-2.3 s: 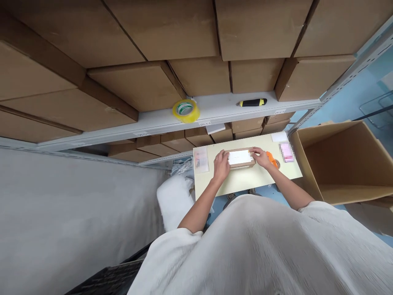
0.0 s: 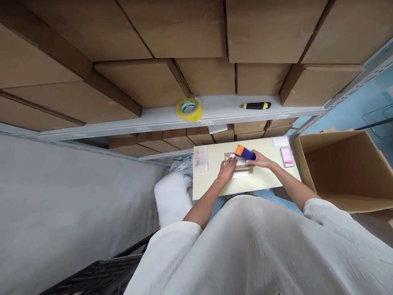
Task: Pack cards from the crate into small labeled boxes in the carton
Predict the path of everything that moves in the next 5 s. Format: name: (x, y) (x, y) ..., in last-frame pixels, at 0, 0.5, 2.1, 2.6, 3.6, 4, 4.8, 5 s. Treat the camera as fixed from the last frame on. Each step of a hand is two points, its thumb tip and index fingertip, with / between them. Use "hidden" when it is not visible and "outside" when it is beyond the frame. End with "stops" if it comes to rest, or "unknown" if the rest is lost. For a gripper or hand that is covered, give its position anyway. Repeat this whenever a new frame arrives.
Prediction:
orange and blue tape dispenser: (245, 153) (247, 154) (242, 153) (240, 154) (238, 154) (239, 156) (261, 157) (266, 157)
left hand: (232, 169)/(238, 160) (232, 168)/(238, 161) (218, 154)/(212, 150) (221, 158)/(215, 155) (227, 160)/(225, 155) (235, 168)/(233, 151) stops
right hand: (247, 160)/(249, 156) (252, 162)/(252, 155) (252, 160)/(251, 153) (253, 159)/(249, 153) (251, 158)/(247, 152) (253, 160)/(248, 154) (273, 161)/(267, 155) (277, 161)/(271, 156)

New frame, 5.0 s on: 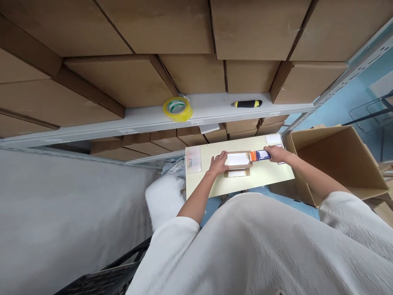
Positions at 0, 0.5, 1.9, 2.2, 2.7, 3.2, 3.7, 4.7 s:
orange and blue tape dispenser: (260, 155) (269, 153) (259, 156) (257, 157) (268, 154) (267, 147) (264, 155) (266, 156)
left hand: (229, 168)/(229, 152) (229, 168)/(229, 152) (230, 168)/(230, 153) (230, 168)/(230, 153) (230, 168)/(230, 152) (231, 168)/(230, 152) (230, 169)/(230, 152) (231, 158)/(226, 152)
right hand: (271, 159)/(265, 154) (277, 158)/(272, 153) (267, 160)/(262, 152) (261, 161)/(260, 155) (265, 157)/(269, 156) (271, 151)/(270, 151) (266, 160)/(266, 156) (245, 156)/(250, 151)

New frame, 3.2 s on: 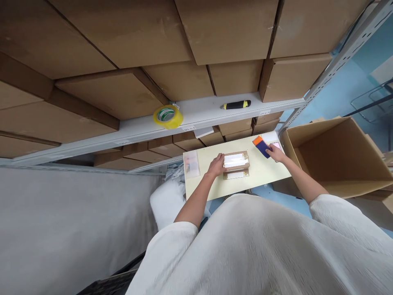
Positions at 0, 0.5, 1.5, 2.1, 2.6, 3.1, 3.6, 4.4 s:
small cardboard box with white labels: (236, 162) (236, 162) (235, 164) (229, 155) (230, 164) (228, 157) (228, 160) (228, 160)
orange and blue tape dispenser: (262, 147) (261, 154) stops
left hand: (227, 170)/(226, 154) (227, 171)/(226, 154) (227, 160)/(222, 154) (217, 159)/(214, 158) (218, 165)/(210, 160) (214, 157)/(209, 154) (213, 162)/(211, 164) (219, 175)/(218, 162)
right hand: (266, 150)/(266, 150) (263, 160)/(263, 155) (241, 157)/(246, 152) (242, 155)/(244, 153) (243, 160)/(245, 156) (241, 153)/(243, 149) (244, 156)/(243, 157) (236, 160)/(232, 151)

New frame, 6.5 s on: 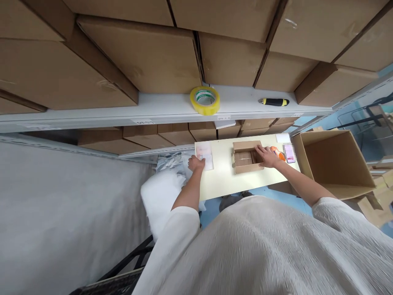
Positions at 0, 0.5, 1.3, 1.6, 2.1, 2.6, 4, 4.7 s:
pack of cards in translucent wrap: (204, 156) (207, 158) (212, 153) (229, 140) (251, 151) (250, 154) hidden hidden
left hand: (203, 159)/(197, 157) (206, 160)/(200, 157) (209, 158)/(203, 153) (225, 149)/(220, 142) (240, 155)/(242, 150) (235, 153)/(239, 149) (234, 160)/(229, 151) (242, 167)/(245, 157)
right hand: (258, 165)/(254, 146) (259, 165)/(253, 147) (257, 165)/(253, 146) (258, 165)/(255, 144) (258, 162)/(262, 140) (260, 158)/(260, 142) (261, 152)/(258, 149) (274, 156)/(275, 154)

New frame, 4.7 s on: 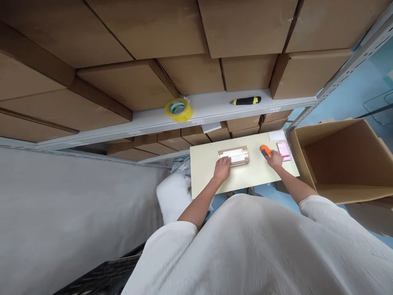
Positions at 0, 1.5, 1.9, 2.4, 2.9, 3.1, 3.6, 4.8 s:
orange and blue tape dispenser: (267, 152) (240, 149) (241, 150) (239, 151) stops
left hand: (228, 167)/(232, 158) (227, 164)/(232, 157) (227, 149)/(226, 149) (229, 153)/(223, 148) (212, 154)/(204, 150) (205, 156)/(196, 153) (212, 159)/(206, 157) (229, 163)/(226, 146)
right hand: (265, 155)/(268, 153) (246, 157)/(246, 149) (247, 157)/(247, 150) (247, 159)/(245, 151) (245, 159)/(242, 152) (247, 157)/(244, 150) stops

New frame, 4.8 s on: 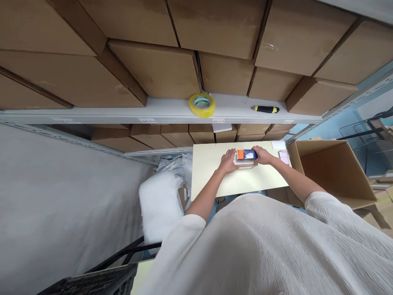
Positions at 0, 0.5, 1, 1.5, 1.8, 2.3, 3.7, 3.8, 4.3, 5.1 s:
orange and blue tape dispenser: (247, 155) (252, 156) (274, 155) (266, 157) (261, 156) (259, 155) (239, 110) (237, 108) (234, 105) (234, 105)
left hand: (237, 166)/(235, 149) (236, 167)/(235, 150) (237, 168)/(234, 152) (236, 168)/(234, 152) (235, 168)/(234, 152) (235, 168)/(234, 152) (236, 168)/(236, 152) (237, 169)/(236, 152) (238, 169)/(236, 152) (265, 160)/(267, 152)
right hand: (255, 160)/(251, 153) (261, 160)/(258, 155) (283, 160)/(279, 155) (275, 160)/(269, 155) (269, 159)/(263, 153) (266, 159)/(263, 154) (244, 116)/(242, 109) (240, 115)/(239, 107) (247, 126)/(245, 117) (285, 156)/(281, 155)

